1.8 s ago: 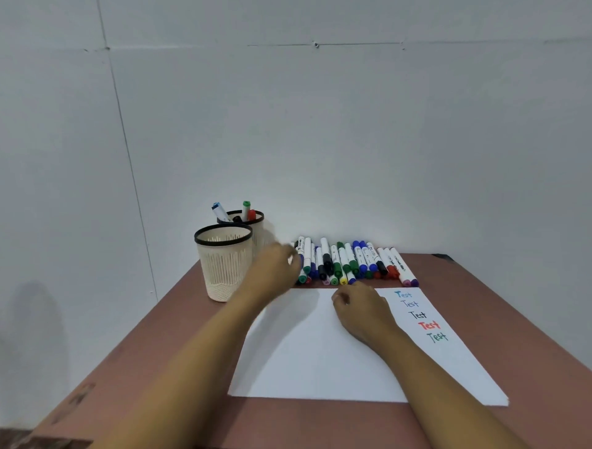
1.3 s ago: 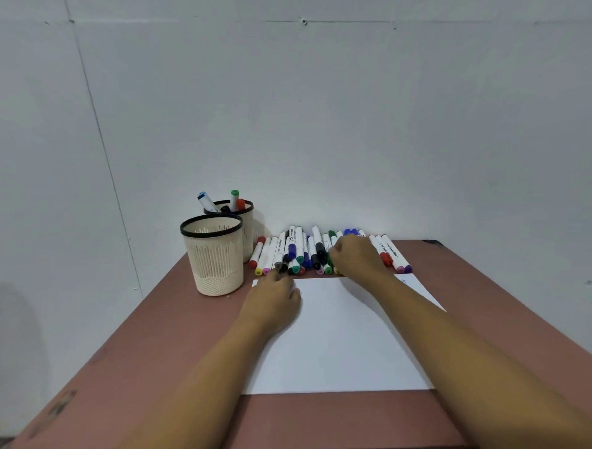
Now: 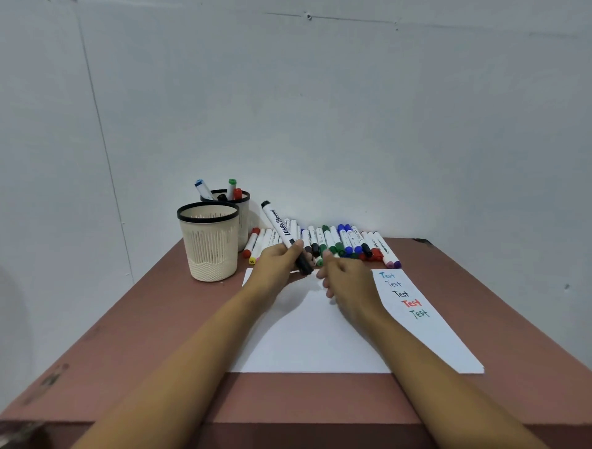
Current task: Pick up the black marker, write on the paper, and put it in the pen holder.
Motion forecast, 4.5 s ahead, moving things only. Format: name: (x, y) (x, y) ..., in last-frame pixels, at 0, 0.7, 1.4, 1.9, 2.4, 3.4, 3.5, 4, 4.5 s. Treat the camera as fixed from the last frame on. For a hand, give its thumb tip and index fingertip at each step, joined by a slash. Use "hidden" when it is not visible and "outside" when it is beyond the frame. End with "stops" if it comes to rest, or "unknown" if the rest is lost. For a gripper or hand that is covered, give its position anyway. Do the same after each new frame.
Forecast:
black marker: (286, 237) (333, 249) (332, 245) (335, 253) (348, 242) (455, 283) (452, 284) (449, 287) (457, 286)
left hand: (300, 240)/(310, 255) (327, 260)/(316, 274) (324, 258)/(317, 267) (330, 262)/(321, 280) (334, 263)/(317, 245) (290, 279)/(301, 276) (289, 279)/(301, 276) stops
right hand: (323, 248)/(317, 278) (339, 232)/(333, 251) (337, 228)/(335, 249) (335, 231)/(330, 247) (356, 222)/(350, 236) (428, 294)/(439, 303) (426, 295)/(435, 304) (425, 292)/(434, 302) (432, 292)/(441, 302)

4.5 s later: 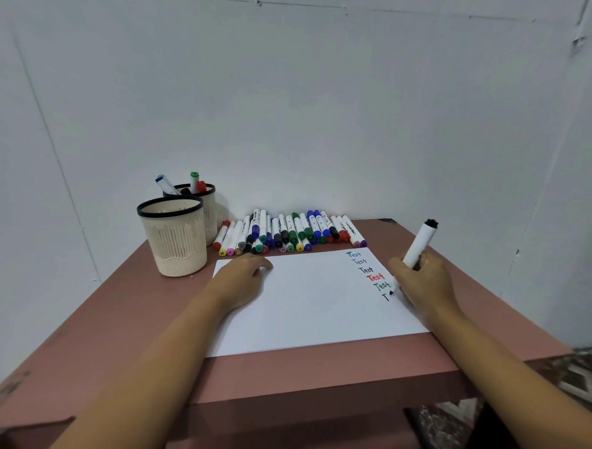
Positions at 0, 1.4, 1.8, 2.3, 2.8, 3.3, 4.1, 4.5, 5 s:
black marker: (413, 256) (417, 258) (416, 258) (426, 254) (359, 217) (315, 226) (306, 228) stops
black marker cap: hidden hidden hidden hidden hidden (274, 258) (276, 244) (275, 247) (274, 251)
left hand: (255, 267)/(272, 262) (254, 267)/(271, 263) (255, 266)/(272, 262) (252, 262)/(264, 248) (260, 247)/(274, 249) (281, 259)/(282, 231) (286, 245)/(290, 245) (286, 245)/(293, 258) (282, 240)/(295, 251)
right hand: (392, 264)/(400, 273) (397, 262)/(413, 273) (398, 264)/(416, 273) (406, 262)/(407, 265) (342, 225)/(341, 231) (301, 228)/(298, 234) (290, 225)/(290, 238) (289, 227)/(288, 239) (289, 225)/(283, 232)

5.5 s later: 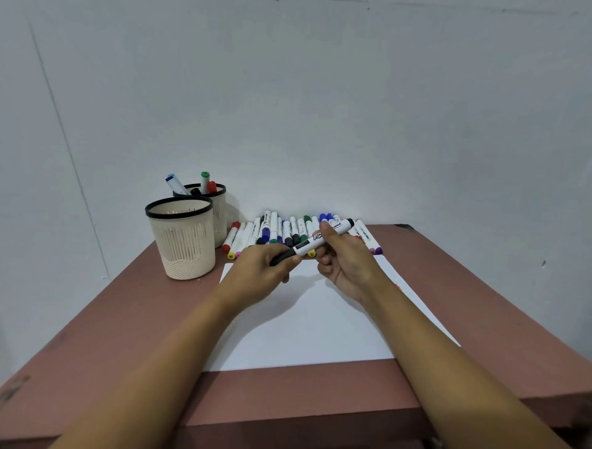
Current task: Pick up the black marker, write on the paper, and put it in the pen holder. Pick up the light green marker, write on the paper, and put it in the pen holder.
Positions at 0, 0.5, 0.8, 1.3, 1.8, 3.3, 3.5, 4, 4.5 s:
black marker: (313, 243) (312, 238) (269, 223) (191, 156) (201, 177) (176, 186) stops
light green marker: (274, 227) (274, 227) (274, 227) (274, 227) (274, 227) (274, 227) (273, 222) (307, 214) (319, 243)
black marker cap: (282, 257) (277, 248) (244, 215) (172, 140) (197, 159) hidden hidden hidden hidden
left hand: (299, 256)/(289, 275) (294, 245)/(293, 247) (260, 216)/(256, 217) (182, 146)/(174, 129) (198, 164)/(199, 150) (285, 276)/(282, 282) (287, 276)/(283, 282) (279, 250)/(282, 231) (292, 252)/(287, 238)
right hand: (319, 222)/(317, 238) (317, 219)/(313, 235) (336, 238)/(325, 247) (300, 275)/(295, 265) (299, 273)/(293, 262) (263, 235)/(281, 240) (275, 235)/(282, 237) (346, 204)/(343, 223) (348, 222)/(341, 234)

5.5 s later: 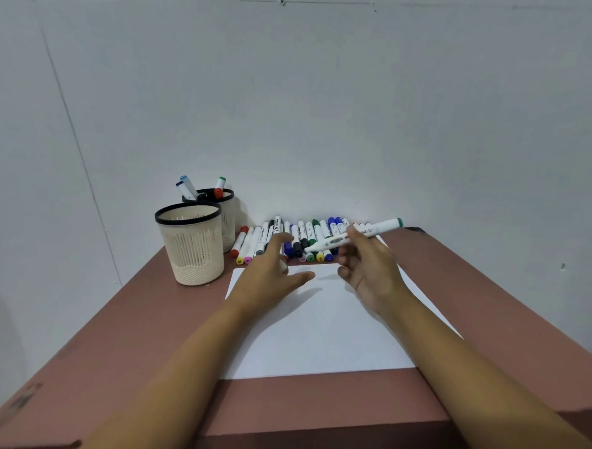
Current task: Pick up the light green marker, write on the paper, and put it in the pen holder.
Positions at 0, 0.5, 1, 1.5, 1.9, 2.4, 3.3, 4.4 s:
light green marker: (353, 236) (414, 244) (464, 269) (457, 273) (459, 273) (471, 271) stops
white marker cap with green end: (283, 266) (291, 277) (285, 279) stops
left hand: (311, 268)/(295, 238) (286, 277)/(294, 270) stops
right hand: (344, 226)/(338, 236) (373, 250)/(376, 253) (428, 287)/(438, 294) (424, 292)/(435, 299) (428, 292)/(439, 300) (433, 288)/(451, 299) (437, 293)/(449, 303) (441, 290)/(457, 302)

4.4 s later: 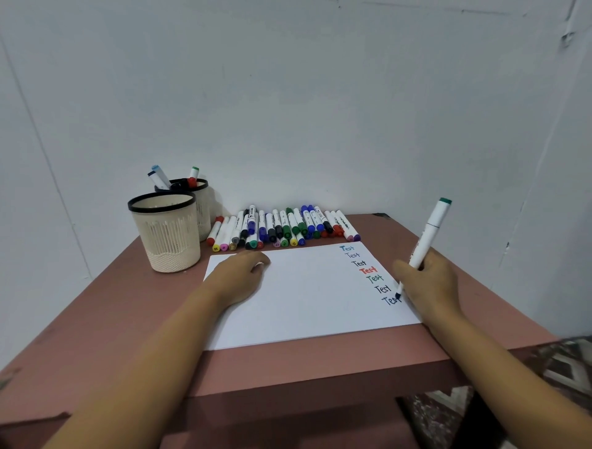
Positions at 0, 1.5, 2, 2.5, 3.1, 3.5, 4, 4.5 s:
light green marker: (424, 247) (319, 220) (306, 224) (304, 228) (293, 222) (222, 174) (174, 150) (195, 176)
white marker cap with green end: (259, 264) (268, 250) (269, 246) (274, 249) (257, 229) (194, 150) (163, 123) (194, 172)
left hand: (259, 261)/(270, 258) (272, 250)/(273, 228) (280, 245)/(280, 245) (284, 246)/(287, 252) (267, 228)/(264, 228) (206, 156)/(192, 141) (162, 127)/(160, 117) (179, 153)/(187, 148)
right hand: (399, 264)/(411, 273) (294, 220)/(291, 236) (284, 221)/(286, 238) (285, 225)/(288, 238) (306, 207)/(298, 217) (284, 259)/(280, 251) (281, 260)/(275, 251) (280, 260)/(275, 251)

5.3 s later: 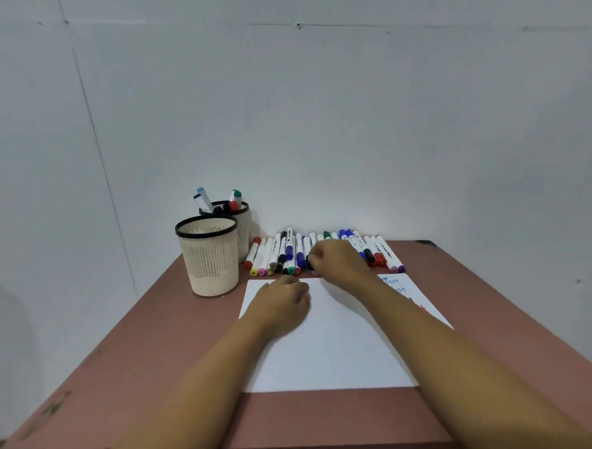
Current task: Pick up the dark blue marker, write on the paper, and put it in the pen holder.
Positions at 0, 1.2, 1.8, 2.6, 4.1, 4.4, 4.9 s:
dark blue marker: (290, 243) (295, 253) (347, 262) (364, 252) (492, 316) (491, 317) (496, 315)
dark blue marker cap: hidden (316, 269) (309, 275) (299, 282) (291, 295) stops
left hand: (305, 290)/(305, 294) (306, 252)/(316, 273) (327, 277)/(324, 272) (319, 282)/(309, 264) (298, 291)/(302, 288) stops
right hand: (315, 253)/(315, 261) (320, 264)/(329, 281) (337, 247)/(339, 272) (372, 233)/(360, 243) (455, 328)/(465, 337) (457, 329)/(468, 337) (462, 325)/(477, 338)

